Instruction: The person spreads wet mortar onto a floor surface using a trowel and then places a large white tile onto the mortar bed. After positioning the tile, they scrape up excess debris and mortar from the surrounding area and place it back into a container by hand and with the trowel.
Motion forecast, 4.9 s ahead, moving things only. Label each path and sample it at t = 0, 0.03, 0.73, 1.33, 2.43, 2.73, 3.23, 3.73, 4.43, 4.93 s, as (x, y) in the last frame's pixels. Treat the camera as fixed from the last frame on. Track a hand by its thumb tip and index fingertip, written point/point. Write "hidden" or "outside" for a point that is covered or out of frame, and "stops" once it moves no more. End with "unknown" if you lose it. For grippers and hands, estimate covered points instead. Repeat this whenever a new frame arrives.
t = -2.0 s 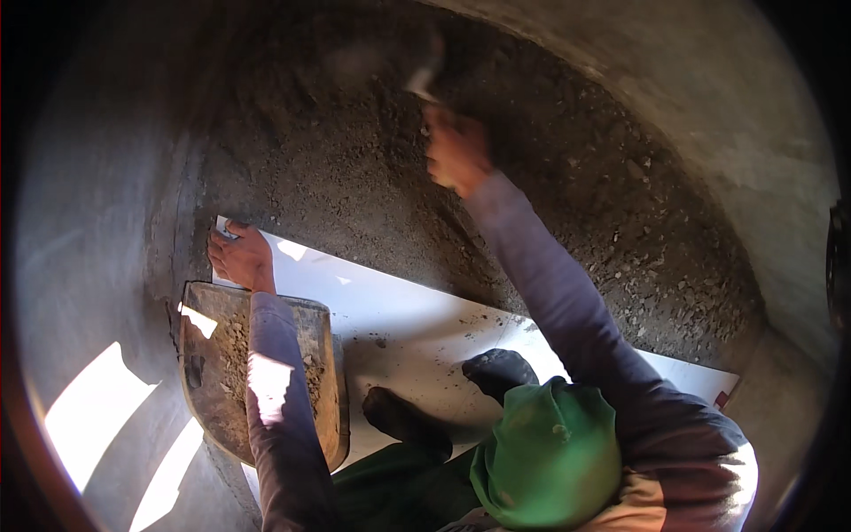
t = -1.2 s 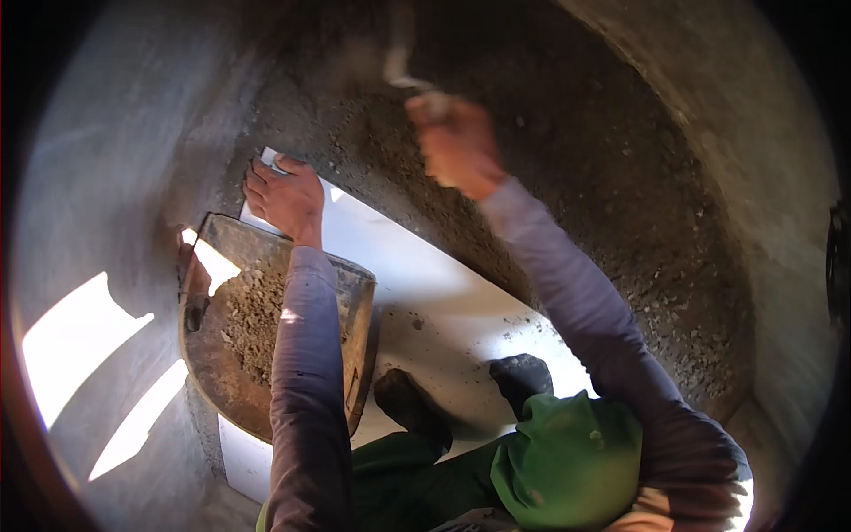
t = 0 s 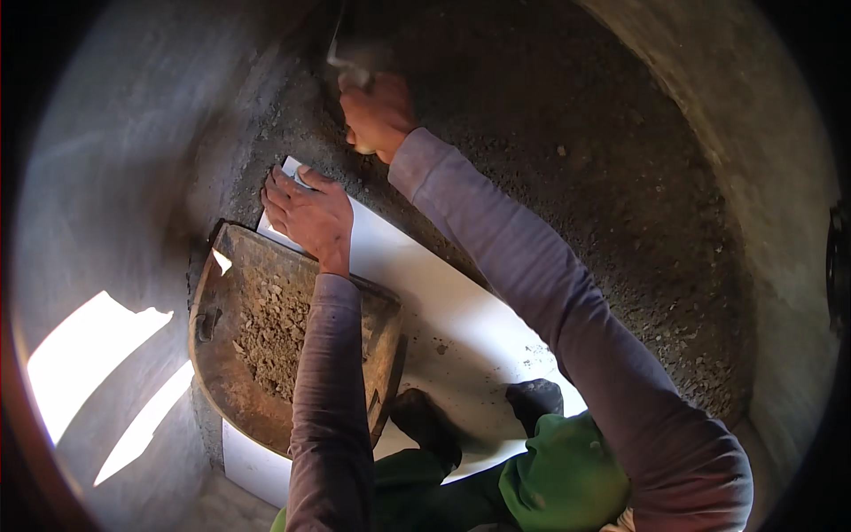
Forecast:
metal trowel with wooden handle: (338, 53) (360, 57) (369, 109) (577, 178) (492, 219) (491, 258) (475, 264) (520, 278) (534, 268) (571, 216)
left hand: (305, 169)/(277, 171) (302, 169)/(274, 171) (301, 173)/(273, 171) (412, 178)/(361, 159) (445, 275)/(414, 250) (446, 276)/(416, 250) (447, 273)/(416, 249) (482, 286)/(449, 262) (477, 302)/(447, 279) (534, 292)/(510, 256)
right hand: (378, 68)/(377, 85) (371, 75)/(373, 91) (386, 156)/(392, 173) (569, 230)/(556, 245) (535, 267)/(549, 262) (542, 279)/(556, 272) (526, 271)/(543, 262) (558, 297)/(572, 288) (575, 299)/(587, 291) (586, 266)/(574, 273)

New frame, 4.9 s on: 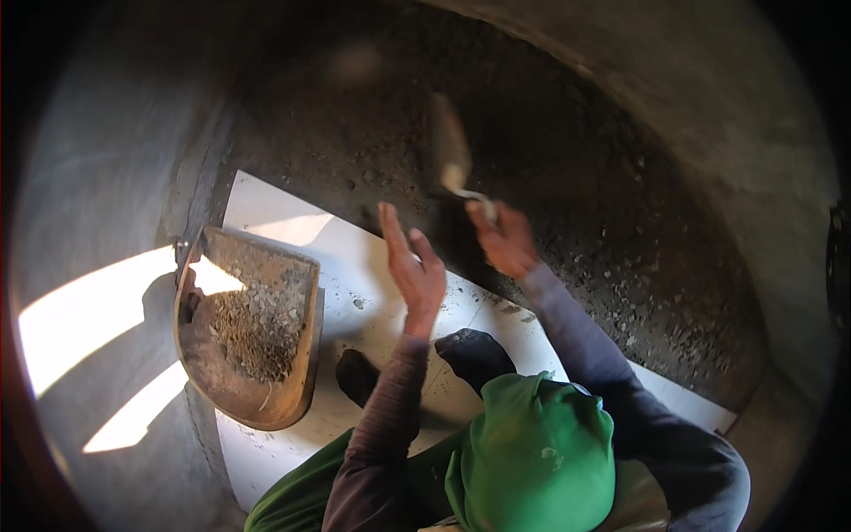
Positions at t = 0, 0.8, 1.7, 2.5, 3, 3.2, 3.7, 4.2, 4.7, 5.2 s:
metal trowel with wooden handle: (453, 166) (494, 97) (426, 82) (454, 76) (360, 51) (314, 29) (321, 63) (339, 59) (372, 55) (474, 83)
left hand: (421, 228)/(394, 201) (228, 374)/(229, 358) (284, 362)/(285, 350) (276, 367)/(275, 350) (268, 374)/(270, 357) (268, 365)/(269, 350) (265, 371)/(268, 362) (259, 382)/(262, 372) (270, 381)/(271, 366) (273, 358)/(273, 343)
right hand: (477, 203)/(480, 220) (477, 123)/(473, 135) (428, 134)/(433, 137) (430, 102)/(432, 110) (356, 72)/(359, 81) (314, 43)/(317, 50) (310, 40)/(312, 45) (326, 64)/(327, 70) (367, 70)/(370, 76) (453, 108)/(457, 115)

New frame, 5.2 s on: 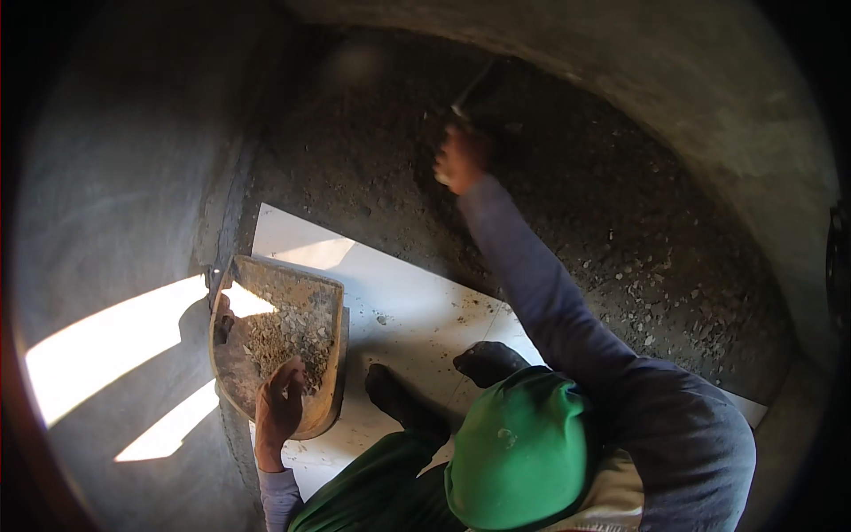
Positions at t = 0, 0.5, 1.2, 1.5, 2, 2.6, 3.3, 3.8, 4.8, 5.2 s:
metal trowel with wooden handle: (463, 102) (502, 109) (535, 169) (501, 168) (612, 191) (682, 241) (535, 270) (545, 208) (625, 244) (366, 157)
left hand: (298, 376)/(298, 363) (308, 367)/(310, 355) (309, 387)/(309, 377) (300, 358)/(300, 346) (307, 353)/(307, 343) (301, 340)/(300, 329) (315, 327)/(317, 315) (333, 319)/(336, 299) (444, 191)/(424, 162) (342, 219)/(306, 217)
right hand: (446, 130)/(451, 136) (499, 148)/(502, 153) (527, 212)/(525, 215) (495, 209)/(498, 217) (607, 225)/(603, 235) (662, 265)/(653, 270) (571, 301)/(570, 308) (544, 250)/(554, 261) (641, 279)/(650, 280) (387, 182)/(400, 182)

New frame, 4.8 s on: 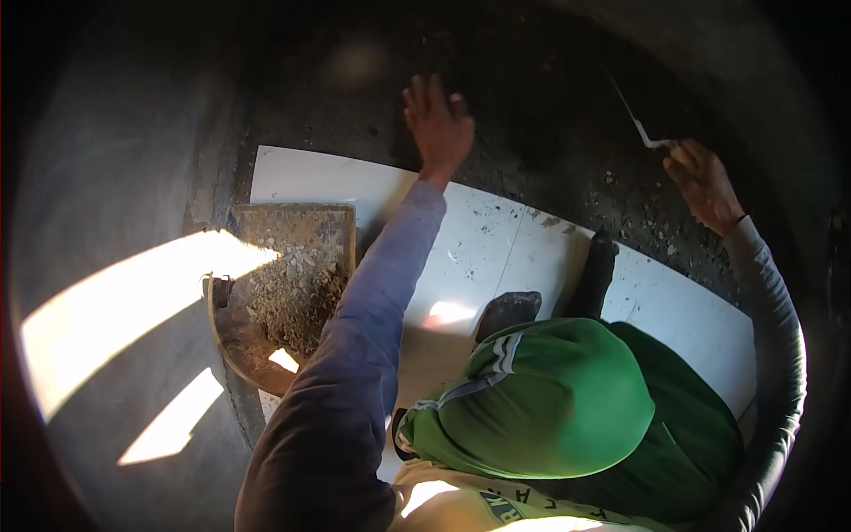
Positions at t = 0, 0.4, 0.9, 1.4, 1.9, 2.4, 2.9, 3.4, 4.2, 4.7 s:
metal trowel with wooden handle: (638, 126) (372, 73) (388, 55) (389, 53) (405, 41) (424, 52) (576, 76) (665, 154) (455, 40) (600, 111)
left hand: (452, 101)/(429, 79) (346, 147)/(308, 151) (334, 156)/(300, 173) (336, 158)/(300, 175) (339, 149)/(303, 165) (339, 148)/(303, 165) (330, 149)/(294, 166) (348, 163)/(312, 170) (398, 161)/(361, 161) (388, 164)/(349, 163)
right hand: (660, 157)/(668, 160) (396, 92)/(408, 95) (391, 73)/(397, 81) (401, 72)/(408, 79) (418, 67)/(422, 74) (435, 85)/(442, 90) (567, 93)/(566, 100) (651, 164)/(648, 165) (468, 58)/(469, 64) (596, 136)/(593, 138)

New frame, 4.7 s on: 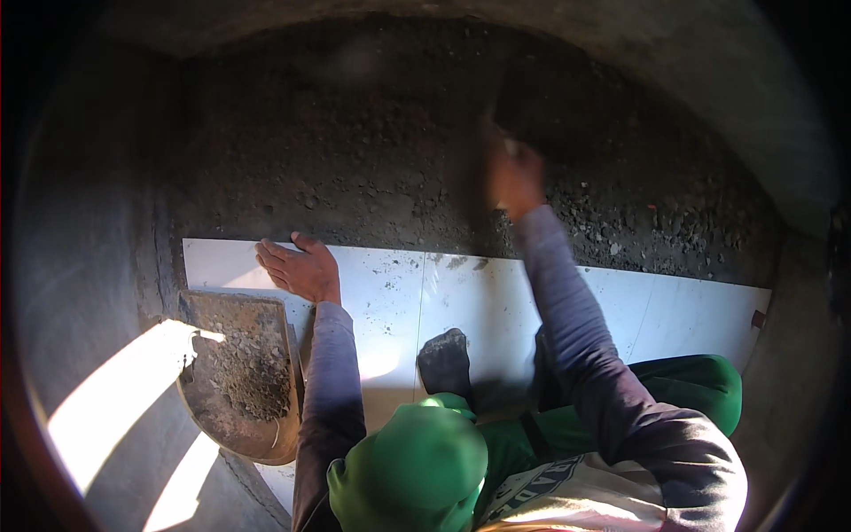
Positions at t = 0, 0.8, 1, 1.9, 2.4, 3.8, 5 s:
metal trowel with wooden handle: (495, 122) (559, 69) (510, 97) (554, 81) (501, 123) (335, 170) (263, 172)
left hand: (293, 236)/(260, 243) (284, 238)/(251, 246) (298, 232)/(264, 239) (280, 242)/(247, 251) (309, 226)/(270, 239) (237, 256)/(219, 271) (236, 262)/(219, 271)
right hand: (494, 152)/(493, 154) (550, 121)/(542, 127) (528, 128)/(537, 128) (536, 135)/(534, 143) (518, 165)/(523, 175) (372, 150)/(377, 141) (282, 133)/(272, 123)

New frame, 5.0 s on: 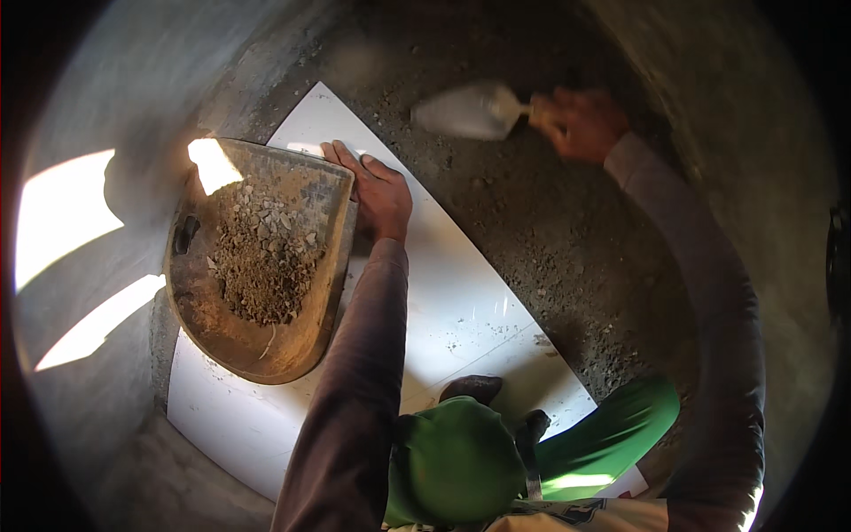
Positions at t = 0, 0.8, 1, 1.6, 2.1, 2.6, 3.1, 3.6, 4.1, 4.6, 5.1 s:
metal trowel with wooden handle: (485, 112) outside (405, 45) (421, 56) (505, 25) (654, 186) (637, 261) (645, 314) (629, 227) (581, 283) (645, 366)
left hand: (371, 155)/(338, 141) (380, 157)/(348, 142) (374, 160)/(339, 145) (369, 157)/(339, 144) (375, 154)/(343, 140) (374, 151)/(341, 138) (390, 150)/(353, 132) (491, 210)/(473, 171) (477, 259)/(460, 226) (483, 213)/(460, 178) (538, 213)/(534, 173)
right hand: (544, 111)/(542, 89) (496, 30)/(501, 30) (460, 56)/(461, 43) (457, 95)/(463, 89) (520, 79)/(525, 69) (611, 216)/(626, 200) (605, 292)/(617, 284) (612, 342)/(634, 327) (610, 276)/(627, 251) (583, 328)/(596, 307) (628, 402)/(639, 391)

